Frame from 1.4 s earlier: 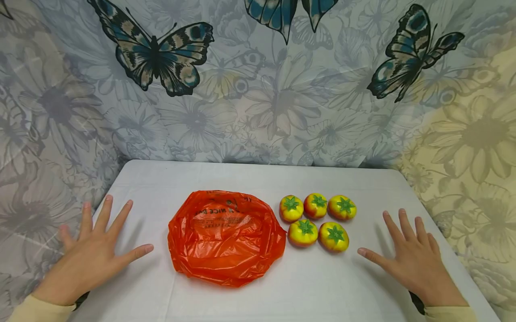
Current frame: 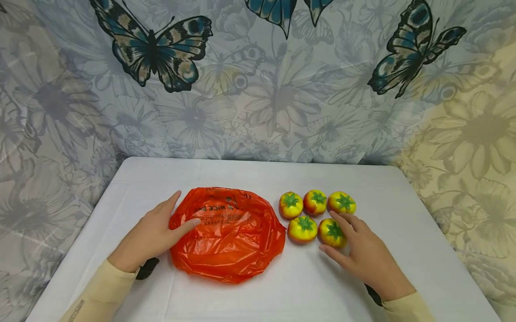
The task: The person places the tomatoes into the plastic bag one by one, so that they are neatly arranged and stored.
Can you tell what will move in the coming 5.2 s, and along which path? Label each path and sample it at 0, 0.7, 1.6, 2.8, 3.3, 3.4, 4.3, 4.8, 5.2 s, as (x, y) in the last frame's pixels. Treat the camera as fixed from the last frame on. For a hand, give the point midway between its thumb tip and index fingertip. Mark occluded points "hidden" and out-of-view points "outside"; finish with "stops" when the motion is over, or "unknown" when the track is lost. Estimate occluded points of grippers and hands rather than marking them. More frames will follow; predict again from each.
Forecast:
yellow-red tomato: (333, 233) (333, 233) (335, 226) (228, 203) (207, 208) (206, 209) stops
right hand: (333, 230) (332, 232) (335, 224) (225, 204) (205, 209) (204, 210) (202, 210) (210, 209) (247, 212)

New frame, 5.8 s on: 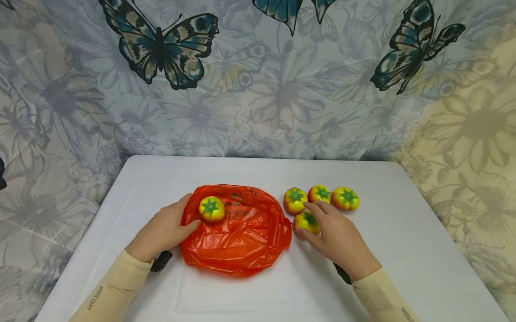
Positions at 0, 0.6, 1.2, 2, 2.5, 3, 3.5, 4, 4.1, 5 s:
yellow-red tomato: (308, 224) (308, 224) (308, 223) (277, 202) (248, 201) (238, 204) stops
right hand: (309, 220) (309, 224) (311, 225) (278, 203) (249, 202) (238, 203) stops

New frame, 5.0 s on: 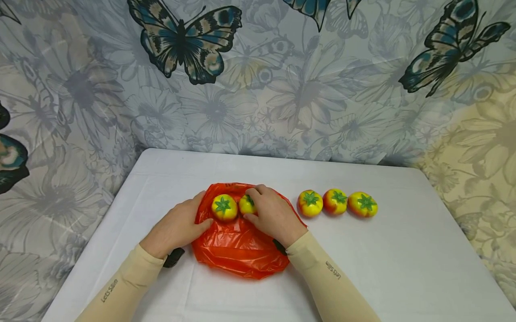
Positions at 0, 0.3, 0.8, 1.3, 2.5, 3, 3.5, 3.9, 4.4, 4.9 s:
yellow-red tomato: (363, 205) (363, 205) (363, 205) (363, 205) (363, 205) (363, 205) (363, 203) (363, 203) (366, 199) (356, 197)
right hand: (252, 206) (251, 207) (251, 206) (270, 201) (366, 195) (365, 199) (363, 201) (363, 201) (367, 197) (357, 194)

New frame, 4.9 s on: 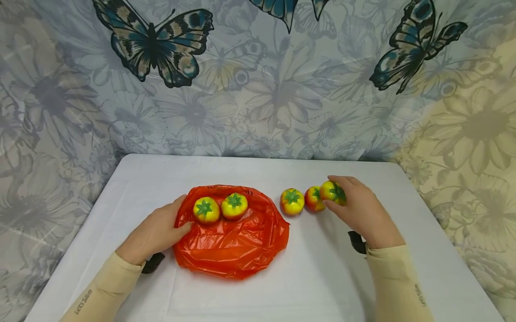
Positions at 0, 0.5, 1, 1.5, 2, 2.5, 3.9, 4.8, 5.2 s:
yellow-red tomato: (333, 193) (287, 195) (240, 214) (209, 233) (202, 240) stops
right hand: (334, 191) (286, 194) (238, 216) (208, 234) (199, 241) (198, 244) (199, 244) (290, 205) (313, 195)

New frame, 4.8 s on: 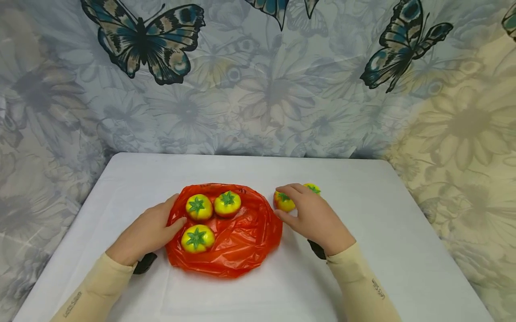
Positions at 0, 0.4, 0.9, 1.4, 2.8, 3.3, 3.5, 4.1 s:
redder yellow-red tomato: (311, 193) (311, 193) (311, 193) (310, 195) (313, 191) (304, 192) (294, 195) (263, 206)
right hand: (283, 203) (306, 193) (313, 191) (311, 193) (316, 189) (305, 191) (295, 195) (260, 208)

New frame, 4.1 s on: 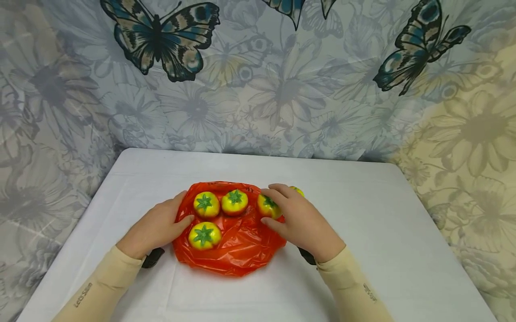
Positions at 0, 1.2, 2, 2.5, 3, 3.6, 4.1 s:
redder yellow-red tomato: (271, 206) (238, 231) (234, 236) stops
right hand: (268, 207) (236, 234) (232, 242) (232, 242) (232, 243) (234, 242) (251, 219)

